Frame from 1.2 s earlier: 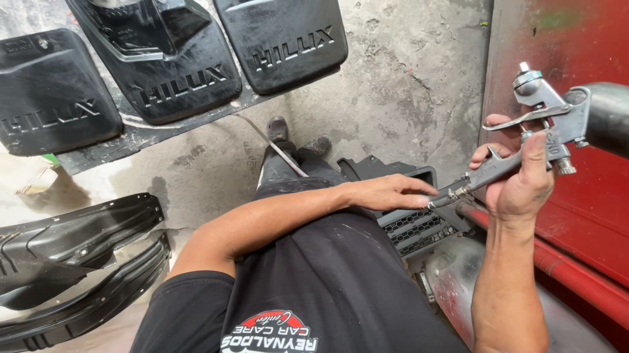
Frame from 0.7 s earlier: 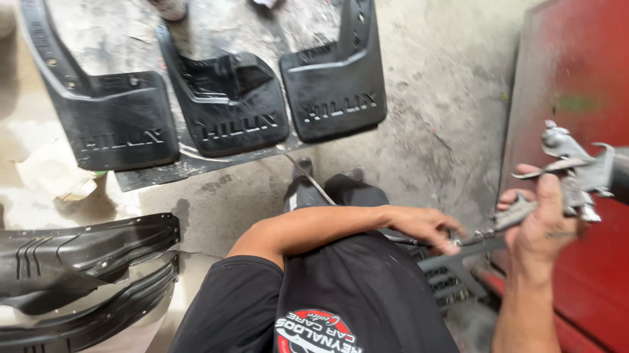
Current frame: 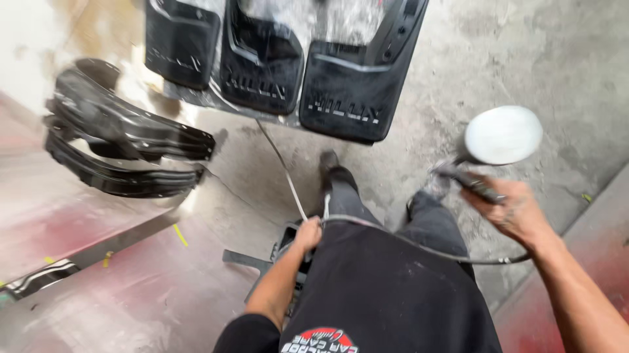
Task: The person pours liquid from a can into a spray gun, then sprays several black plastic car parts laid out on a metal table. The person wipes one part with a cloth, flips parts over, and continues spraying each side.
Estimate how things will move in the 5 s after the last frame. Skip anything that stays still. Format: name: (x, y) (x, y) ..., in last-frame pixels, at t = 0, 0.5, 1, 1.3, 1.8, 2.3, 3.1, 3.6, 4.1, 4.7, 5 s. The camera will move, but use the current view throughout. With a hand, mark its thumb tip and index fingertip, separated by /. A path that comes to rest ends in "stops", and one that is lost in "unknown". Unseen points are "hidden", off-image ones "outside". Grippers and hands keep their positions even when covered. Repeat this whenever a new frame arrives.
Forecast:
spray gun with paint cup: (472, 172) outside (436, 172) (513, 20) (543, 12) (448, 63) (234, 17) (226, 68) (231, 74) (258, 98) (248, 82)
gray air hose: (364, 223) (404, 233) (400, 237) (410, 236) (401, 235) (382, 205) (361, 216) (327, 218) (313, 219) (277, 189) (206, 167)
left hand: (323, 219)/(323, 219) (352, 239)/(352, 236) (362, 231)/(362, 227) (360, 237)/(361, 233) (358, 238)/(358, 235) (350, 208)/(346, 207) (337, 236)/(335, 234) (296, 226)/(294, 223) (275, 226)/(273, 221) (245, 146)/(252, 155) (222, 88)/(217, 77)
right hand: (469, 192)/(469, 171) (533, 31)/(536, 34) (456, 190)/(449, 174) (505, 53)/(503, 45) (525, 43)/(535, 52) (456, 94)/(462, 89) (248, 45)/(253, 45) (237, 88)/(237, 88) (242, 98)/(241, 96) (257, 121)/(260, 114) (242, 102)/(247, 102)

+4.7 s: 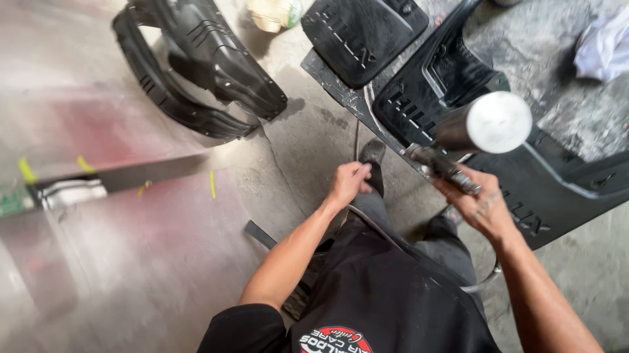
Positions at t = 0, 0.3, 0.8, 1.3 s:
spray gun with paint cup: (450, 157) (446, 131) (419, 139) (430, 153)
gray air hose: (378, 230) (339, 191) (337, 171) (336, 172)
left hand: (365, 168)/(366, 179) (380, 96)/(382, 81) (376, 102)/(396, 81) (346, 122)/(358, 109)
right hand: (436, 183)/(436, 171) (428, 150)/(427, 148) (400, 157)/(412, 144) (409, 172)/(422, 158)

